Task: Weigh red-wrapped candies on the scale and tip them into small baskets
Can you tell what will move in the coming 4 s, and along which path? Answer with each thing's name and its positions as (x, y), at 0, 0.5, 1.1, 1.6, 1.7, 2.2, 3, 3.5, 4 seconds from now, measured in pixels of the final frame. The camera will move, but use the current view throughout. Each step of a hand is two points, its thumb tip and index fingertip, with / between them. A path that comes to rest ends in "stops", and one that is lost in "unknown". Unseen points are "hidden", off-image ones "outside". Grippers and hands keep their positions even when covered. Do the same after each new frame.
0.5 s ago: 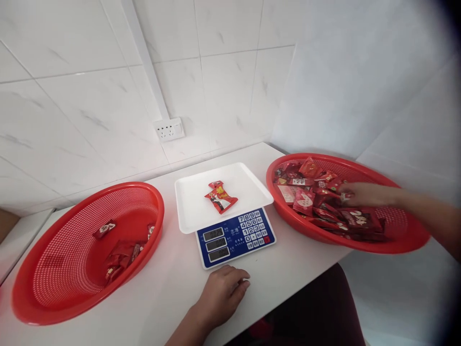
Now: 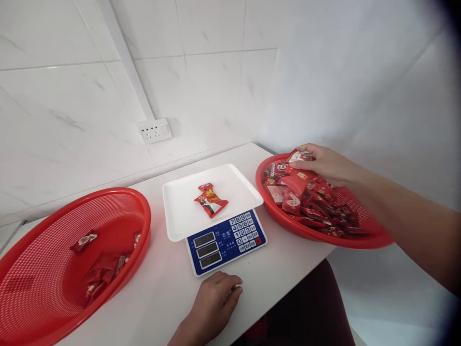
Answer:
red packet with gold emblem: (298, 180) (228, 200) (238, 320) (239, 314) (237, 311) (234, 311) (237, 325) (235, 322) (217, 277)
red and white candy: (300, 157) (230, 179) (234, 275) (243, 268) (245, 249) (198, 217) stops
small red candy with gold lettering: hidden hidden hidden (220, 286) (219, 285) (217, 289) (224, 295) (228, 292) (249, 269)
left hand: (238, 288)/(244, 286) (233, 293)/(238, 284) (233, 307)/(245, 281) (223, 283)/(246, 290) (225, 283)/(245, 285) (226, 290)/(242, 285) (231, 298)/(244, 315) (232, 301)/(245, 301) (219, 292)/(214, 273)
right hand: (289, 165)/(290, 157) (219, 187)/(220, 177) (225, 294)/(216, 277) (233, 274)/(223, 256) (235, 258)/(227, 238) (208, 222)/(200, 199) (241, 306)/(228, 293) (235, 290)/(230, 290) (253, 273)/(248, 269)

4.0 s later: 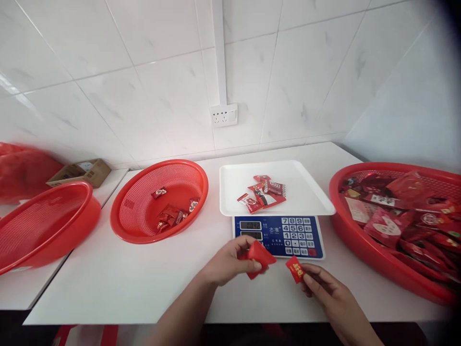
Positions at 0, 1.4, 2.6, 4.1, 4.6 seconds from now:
red packet with gold emblem: (260, 259) (239, 195) (236, 191) stops
small red candy with gold lettering: (295, 269) (282, 281) (283, 294) (253, 191) (253, 191)
left hand: (264, 269)/(259, 253) (276, 185)/(267, 179) (295, 302)/(282, 298) (264, 274)/(269, 269) (281, 290)/(278, 283)
right hand: (301, 274)/(293, 269) (297, 290)/(285, 282) (297, 293)/(288, 295) (294, 261)/(294, 274) (281, 283)/(275, 286)

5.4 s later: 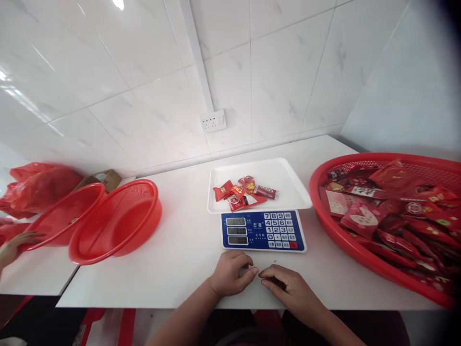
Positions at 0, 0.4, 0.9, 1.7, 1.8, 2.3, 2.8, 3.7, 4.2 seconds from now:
empty small red basket: (117, 222) (117, 222) (127, 232) (144, 206) stops
red packet with gold emblem: (223, 191) (223, 191) (223, 191) (223, 191) (223, 191) (223, 191) (224, 191) (173, 208) (147, 217)
red and white candy: (236, 202) (236, 202) (236, 202) (236, 202) (236, 202) (236, 202) (240, 198) (180, 207) (180, 207)
left hand: (256, 269)/(253, 269) (200, 239)/(196, 226) (173, 230)/(166, 224) (207, 252)/(210, 242) (214, 260)/(218, 249) (217, 215)/(226, 204) (231, 198)/(249, 191) (215, 185)/(213, 166) (273, 191)/(266, 185)
right hand: (263, 278)/(259, 284) (267, 284)/(263, 289) (266, 285)/(262, 284) (264, 265)/(266, 268) (265, 262)/(268, 265) (268, 266)/(270, 270) stops

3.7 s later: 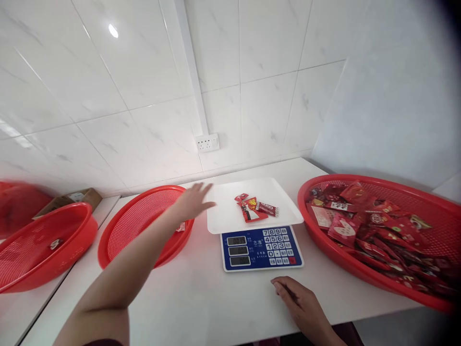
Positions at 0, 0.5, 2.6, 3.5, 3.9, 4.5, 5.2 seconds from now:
red packet with gold emblem: (169, 229) (138, 241) stops
bunch of red and yellow candies: (250, 208) (250, 205) (173, 229) stops
handful of red-wrapped candies: hidden hidden hidden (250, 203) (248, 204) (243, 212) (231, 214)
left hand: (216, 204)/(212, 185) (269, 208)/(262, 202) (280, 308)/(289, 308) (286, 319)/(292, 308) stops

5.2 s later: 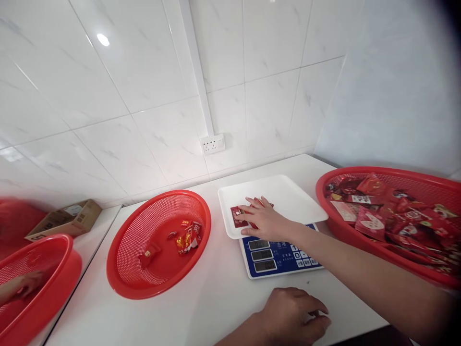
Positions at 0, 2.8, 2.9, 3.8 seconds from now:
handful of red-wrapped candies: (249, 216) (257, 212) stops
left hand: (328, 326)/(330, 314) (316, 317)/(329, 316) (316, 317)/(329, 317) (334, 333)/(338, 326)

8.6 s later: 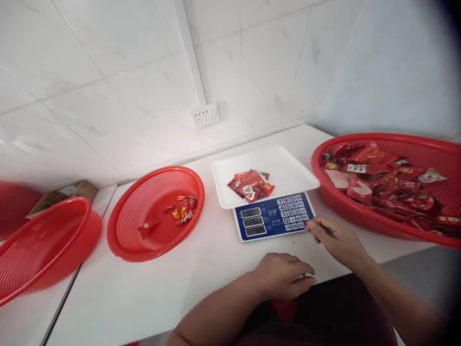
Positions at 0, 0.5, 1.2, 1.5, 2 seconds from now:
red candy with white round label: (249, 191) (249, 191) (250, 193) (246, 193) (254, 227)
left hand: (314, 285)/(314, 277) (313, 286)/(313, 279) (248, 205)/(262, 194) (241, 195)/(260, 186) (252, 231)/(266, 216)
right hand: (306, 222)/(311, 236) (296, 246)/(291, 247) (297, 247)/(294, 252) (298, 248)/(294, 252) (298, 254)/(292, 249)

